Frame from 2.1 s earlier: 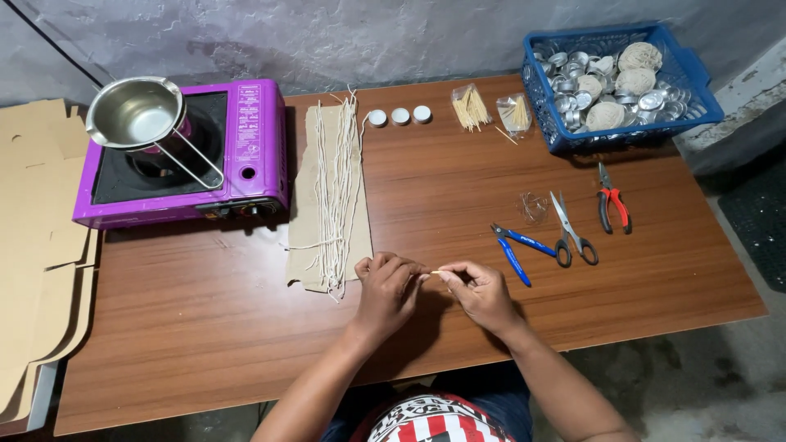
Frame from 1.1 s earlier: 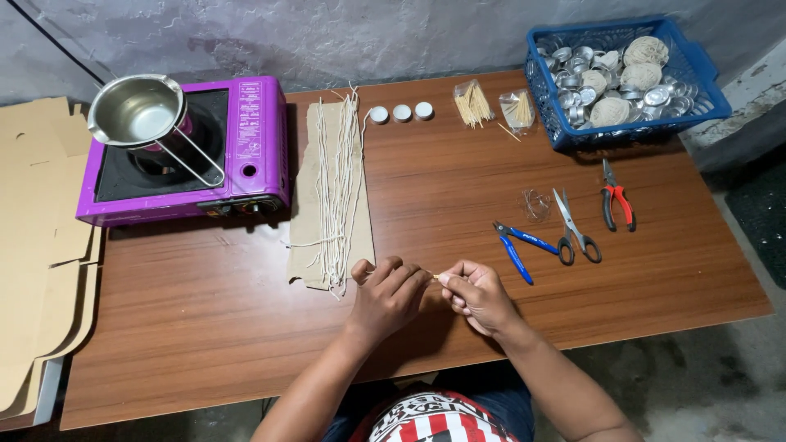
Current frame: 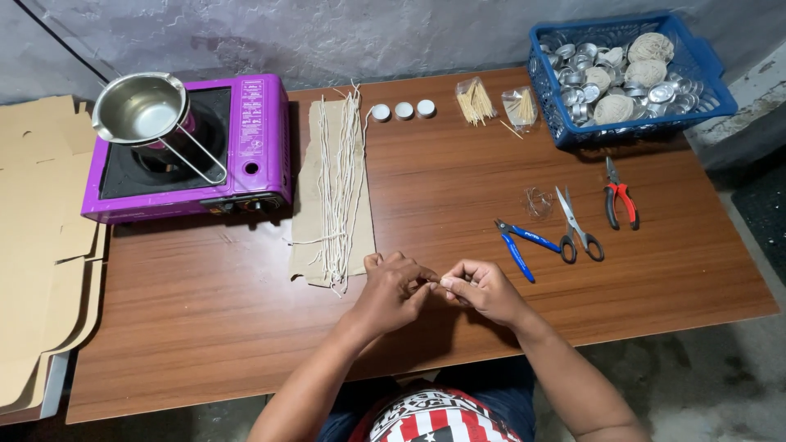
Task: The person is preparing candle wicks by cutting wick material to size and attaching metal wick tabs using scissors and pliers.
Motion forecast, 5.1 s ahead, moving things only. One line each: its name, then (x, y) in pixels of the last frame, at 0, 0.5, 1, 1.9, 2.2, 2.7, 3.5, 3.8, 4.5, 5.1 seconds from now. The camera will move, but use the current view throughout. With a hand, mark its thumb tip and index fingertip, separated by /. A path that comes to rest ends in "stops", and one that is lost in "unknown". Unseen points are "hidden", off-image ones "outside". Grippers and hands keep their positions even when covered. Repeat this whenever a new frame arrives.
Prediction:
small wooden toothpick bundle with wire: (438, 282) (439, 280) (437, 285) (439, 277) (439, 274) (443, 271) (443, 272) (441, 273) (423, 264) (413, 257)
red and black needle-nose pliers: (617, 189) (617, 189) (617, 189) (617, 189) (617, 189) (617, 189) (617, 189) (617, 189) (617, 191) (471, 289)
left hand: (430, 290)/(432, 283) (430, 285)/(433, 282) (431, 291)/(423, 300) (433, 283)/(433, 279) (435, 279)/(434, 277) (438, 275)/(436, 273) (438, 277)/(440, 276) (433, 275)/(436, 271) (418, 271)/(417, 263) (408, 264)/(411, 263)
right hand: (443, 283)/(441, 285) (446, 280)/(445, 285) (445, 284)/(446, 289) (441, 286)/(438, 273) (442, 281)/(440, 269) (444, 280)/(443, 268) (444, 280)/(446, 272) (449, 276)/(447, 270) (600, 197)/(626, 201) (489, 294)/(486, 304)

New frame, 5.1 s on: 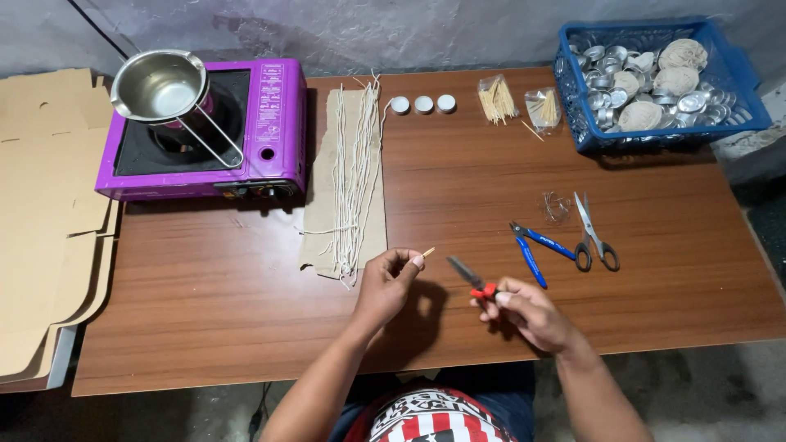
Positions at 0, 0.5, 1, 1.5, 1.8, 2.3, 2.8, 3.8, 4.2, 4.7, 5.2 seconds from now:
small wooden toothpick bundle with wire: (425, 254) (427, 255) (426, 255) (425, 256) (428, 268) (431, 277) (432, 277) (431, 291) stops
red and black needle-nose pliers: (484, 291) (462, 283) (459, 284) (459, 284) (465, 281) (463, 286) (465, 286) (467, 296) stops
left hand: (419, 261)/(423, 260) (423, 262)/(425, 260) (422, 262)/(423, 260) (420, 264)/(421, 262) (425, 275)/(426, 275) (428, 285)/(428, 284) (428, 284)/(429, 285) (427, 296)/(427, 297) stops
right hand: (500, 297)/(496, 306) (469, 297)/(480, 306) (459, 294)/(474, 298) (455, 296)/(472, 306) (460, 299)/(476, 303) (463, 303)/(477, 306) (464, 303)/(477, 307) (462, 320)/(476, 312) (460, 321)/(473, 310) (462, 318)/(473, 313) (463, 325)/(474, 313)

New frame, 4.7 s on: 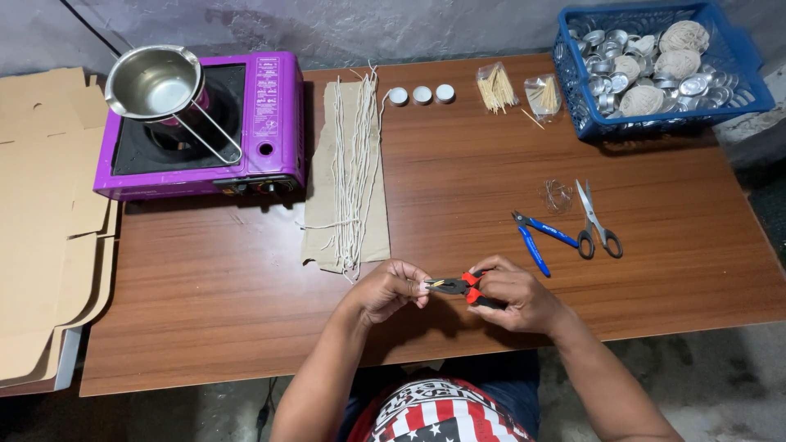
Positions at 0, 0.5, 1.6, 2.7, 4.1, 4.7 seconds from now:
right hand: (467, 308)/(478, 304) (468, 316)/(479, 303) (476, 323)/(479, 308) stops

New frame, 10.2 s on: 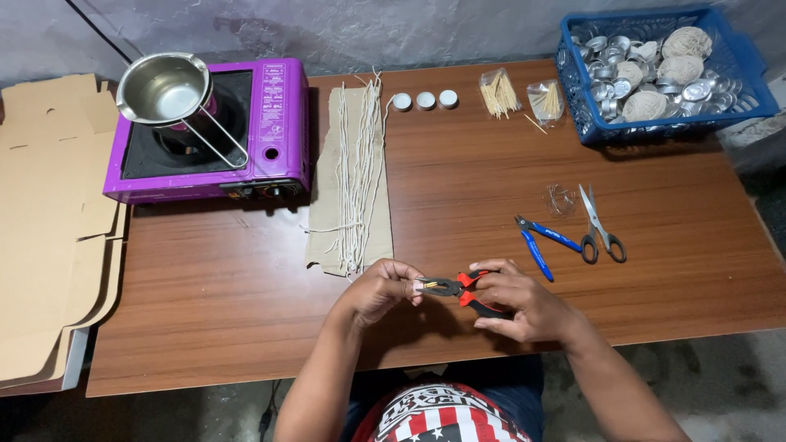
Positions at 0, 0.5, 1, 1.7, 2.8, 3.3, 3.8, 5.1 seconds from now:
small wooden toothpick bundle with wire: (429, 285) (428, 266) (433, 258) (431, 256) (432, 253) (432, 252) (432, 251) (439, 283)
left hand: (423, 290)/(424, 287) (428, 273)/(428, 272) (427, 264)/(428, 261) (423, 262)/(427, 261) (425, 260)/(427, 258) (425, 258)/(426, 256) (425, 260)/(428, 257) (432, 288)/(432, 287)
right hand: (474, 324)/(478, 308) (467, 323)/(472, 307) (458, 321)/(463, 309) (456, 323)/(460, 311) (455, 322)/(459, 313) (459, 323)/(463, 312) (458, 317)/(465, 311) (478, 324)/(479, 306)

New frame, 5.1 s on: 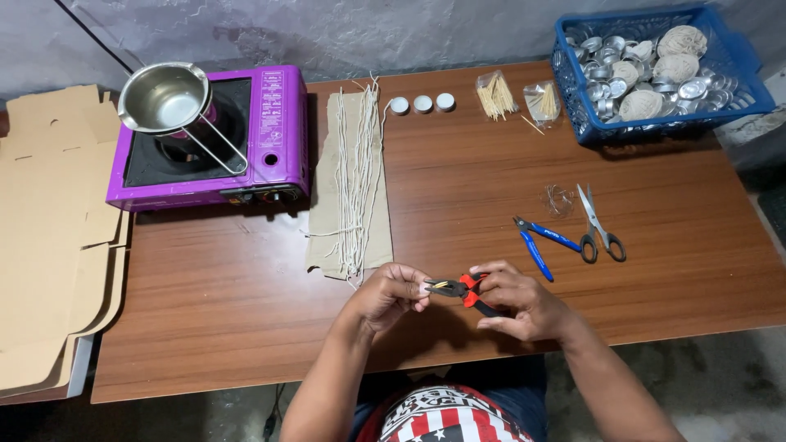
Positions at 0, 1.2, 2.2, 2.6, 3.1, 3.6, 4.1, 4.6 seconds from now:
small wooden toothpick bundle with wire: (437, 285) (435, 286) (435, 289) (434, 289) (435, 288) (435, 264) (433, 256) (431, 255)
left hand: (430, 290)/(431, 289) (426, 292)/(428, 289) (427, 293)/(428, 291) (426, 293)/(426, 291) (426, 293)/(427, 291) (429, 272)/(429, 271) (427, 265)/(430, 262) (423, 263)/(427, 261)
right hand: (477, 325)/(478, 307) (475, 329)/(478, 311) (474, 328)/(477, 311) (473, 329)/(477, 313) (472, 329)/(477, 314) (464, 336)/(468, 316) (458, 325)/(465, 317) (460, 325)/(468, 317)

